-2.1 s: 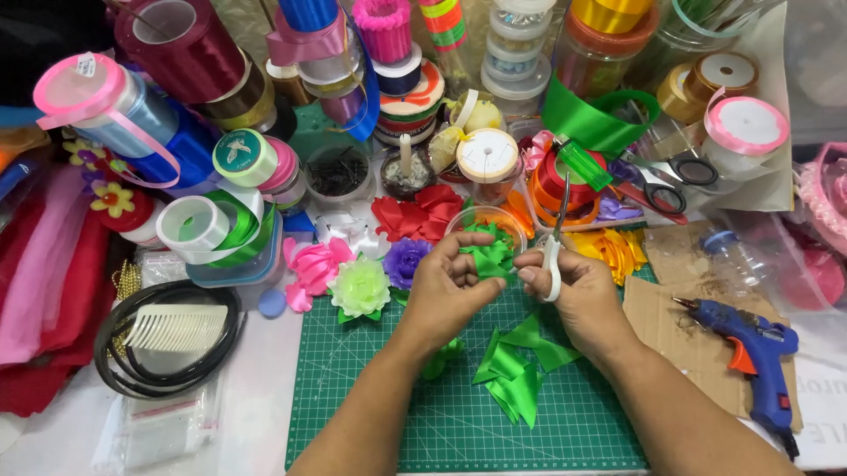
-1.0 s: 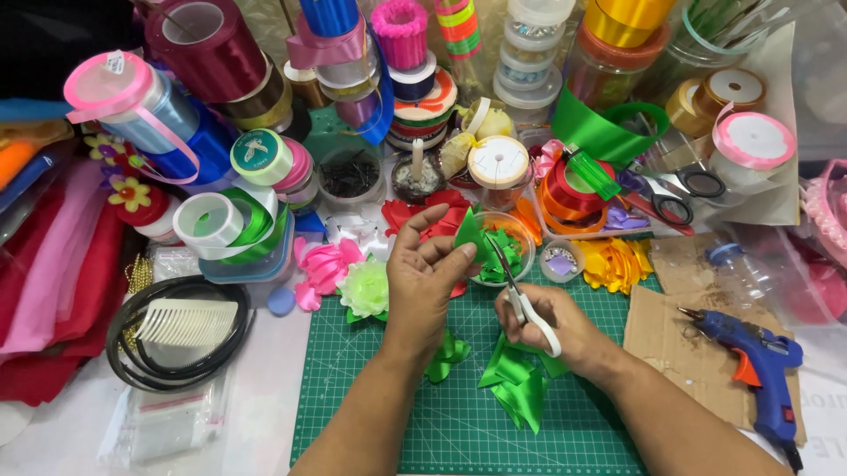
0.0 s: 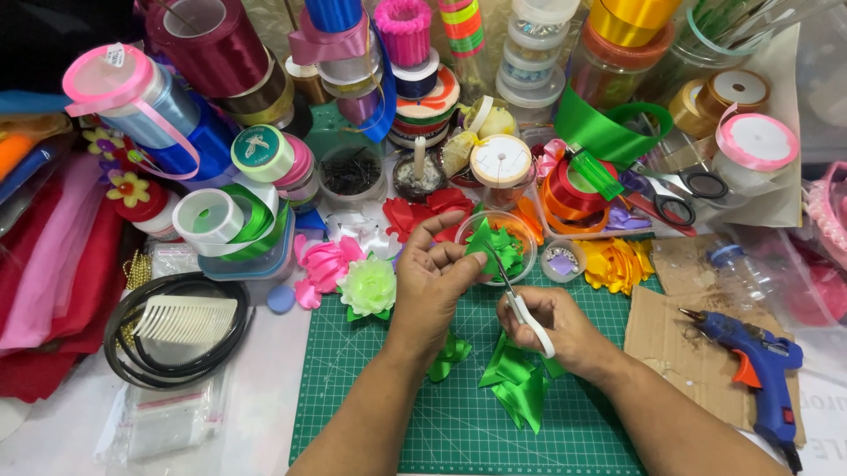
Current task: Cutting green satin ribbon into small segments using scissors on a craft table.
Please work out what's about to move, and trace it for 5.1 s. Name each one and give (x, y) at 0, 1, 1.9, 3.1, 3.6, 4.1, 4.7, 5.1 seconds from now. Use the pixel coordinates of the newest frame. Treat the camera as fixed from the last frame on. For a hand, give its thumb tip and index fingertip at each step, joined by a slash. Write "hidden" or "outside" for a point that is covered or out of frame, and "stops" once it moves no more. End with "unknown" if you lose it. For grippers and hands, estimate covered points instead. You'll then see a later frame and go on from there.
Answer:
right hand: (509, 333)/(509, 332) (505, 334)/(519, 336) (498, 331)/(523, 338) (503, 327)/(526, 335) (504, 328)/(523, 339) (507, 326)/(519, 336) (502, 325)/(529, 333) (501, 323)/(529, 331)

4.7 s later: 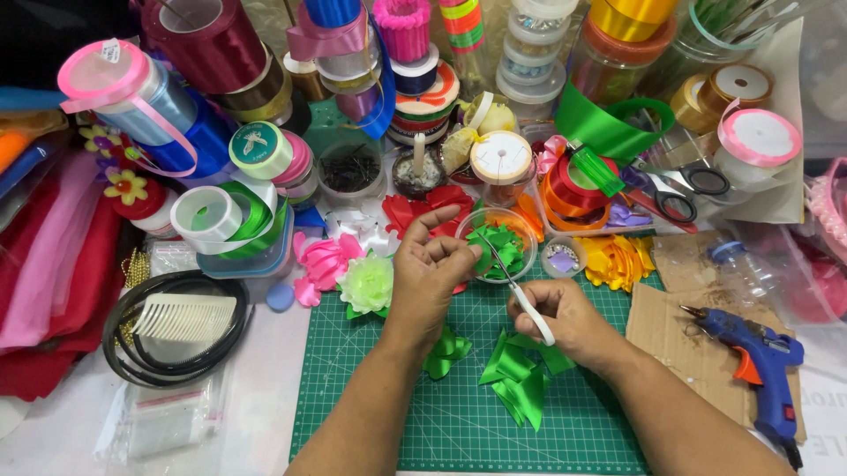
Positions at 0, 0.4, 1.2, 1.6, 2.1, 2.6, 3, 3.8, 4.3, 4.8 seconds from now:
white-handled scissors: (513, 286) (513, 283) (513, 280) (528, 261) (538, 251) (542, 248) (551, 244) (565, 247) (550, 253) (516, 288)
green satin ribbon piece: (478, 247) (476, 246) (476, 244) (472, 278) (435, 324) hidden hidden hidden hidden hidden
green satin ribbon piece: hidden hidden (532, 335) (532, 335) (532, 335) (532, 335) (547, 329) (530, 274) (522, 297) (484, 233)
left hand: (477, 249)/(455, 210) (475, 245)/(453, 210) (473, 240)/(452, 212) (469, 276)/(472, 258) (441, 307)/(439, 308) (537, 356)/(525, 316) (534, 332)/(529, 332) (523, 291)/(517, 282) (522, 301)/(518, 286) (477, 240)/(467, 242)
right hand: (502, 323)/(529, 331) (501, 321)/(529, 329) (503, 310)/(530, 329) (516, 275)/(536, 308) (531, 263)/(545, 298) (532, 260)/(540, 294) (541, 255)/(545, 286) (532, 273)/(540, 283) (523, 281)/(534, 294) (511, 327)/(496, 317)

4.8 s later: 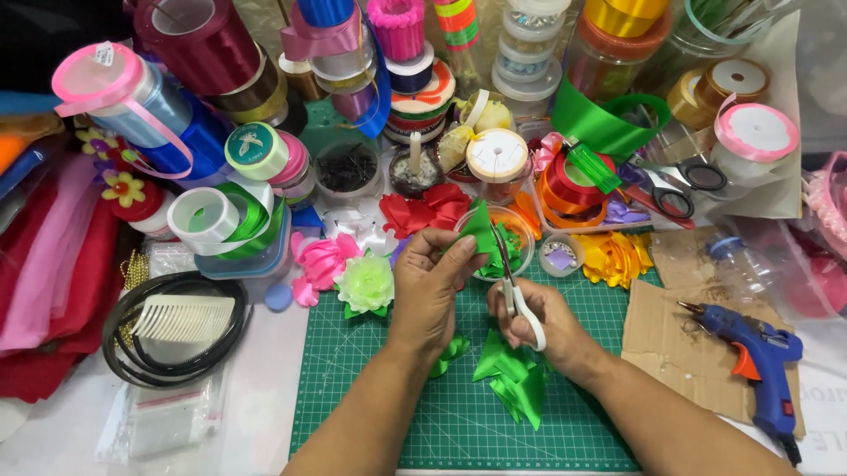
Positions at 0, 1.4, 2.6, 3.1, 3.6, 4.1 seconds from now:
left hand: (471, 239)/(462, 240) (476, 241)/(455, 228) (471, 240)/(448, 225) (478, 243)/(455, 226) (471, 239)/(448, 223) (470, 239)/(445, 222)
right hand: (506, 325)/(492, 315) (497, 324)/(497, 321) (494, 321)/(505, 329) (497, 319)/(504, 326) (486, 312)/(513, 327) (496, 320)/(509, 330)

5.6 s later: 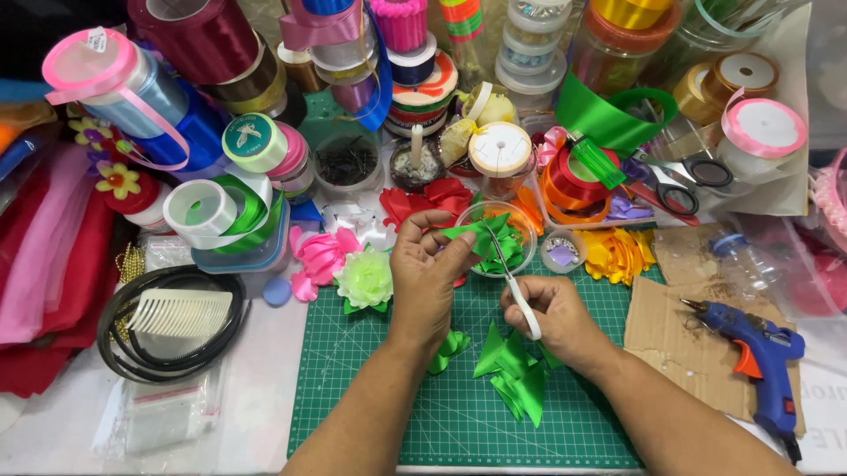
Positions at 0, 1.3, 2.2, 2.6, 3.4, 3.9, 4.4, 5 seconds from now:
white-handled scissors: (511, 279) (504, 275) (566, 239) (527, 277) (508, 291) (506, 290) stops
green satin ribbon piece: (467, 237) (462, 232) (513, 264) (476, 233) (482, 237) (482, 238) (477, 240) (471, 238)
left hand: (469, 235)/(446, 218) (459, 229)/(437, 212) (524, 281)/(508, 237) (473, 237)/(445, 206) (487, 245)/(459, 214) (487, 246)/(459, 213) (485, 244)/(455, 210) (480, 243)/(454, 209)
right hand: (490, 306)/(517, 321) (492, 299)/(513, 323) (525, 261)/(530, 262) (509, 302)/(503, 300) (503, 328)/(499, 323) (500, 327)/(497, 324) (499, 325)/(496, 325) (492, 322)/(501, 329)

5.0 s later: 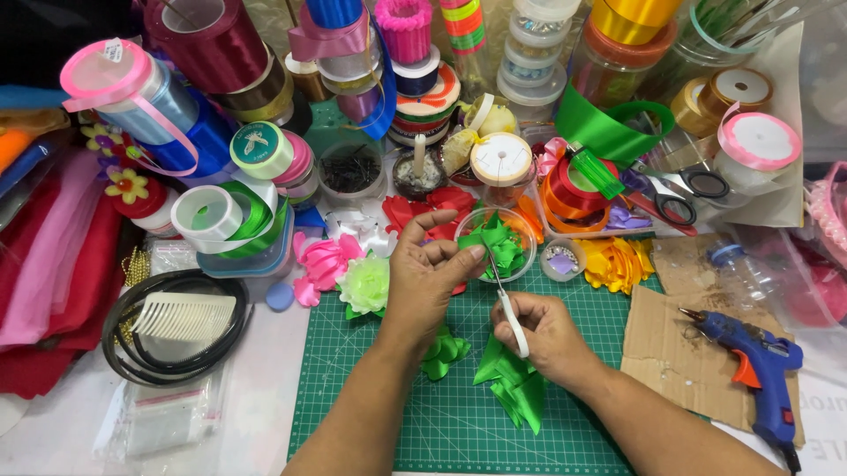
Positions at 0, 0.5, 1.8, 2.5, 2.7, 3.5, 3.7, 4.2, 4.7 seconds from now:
right hand: (492, 329)/(501, 335) (484, 322)/(511, 335) (488, 317)/(513, 333) (487, 316)/(512, 333) (487, 317)/(512, 333) (489, 317)/(515, 336) (489, 316)/(514, 335) (490, 315)/(516, 331) (494, 309)/(514, 329)

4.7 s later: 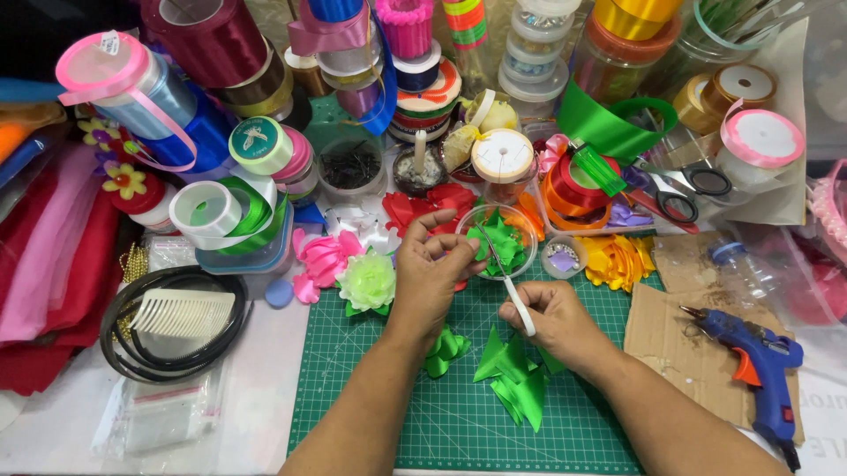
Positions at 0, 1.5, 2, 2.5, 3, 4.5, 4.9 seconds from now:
white-handled scissors: (508, 280) (546, 248) (544, 247) (555, 240) (565, 236) (568, 244) (545, 256)
green satin ribbon piece: (552, 362) (552, 362) (552, 362) (552, 362) (566, 356) (548, 267) (527, 302)
left hand: (475, 241)/(454, 215) (512, 369)/(511, 330) (510, 367)/(516, 342) (544, 364)/(542, 338) (550, 362)/(550, 336) (526, 274)/(539, 283) (522, 283)/(512, 240)
right hand: (495, 307)/(515, 327) (532, 261)/(526, 288) (530, 259)/(524, 287) (543, 253)/(537, 281) (552, 246)/(549, 279) (533, 271)/(532, 280) (516, 288)/(522, 291)

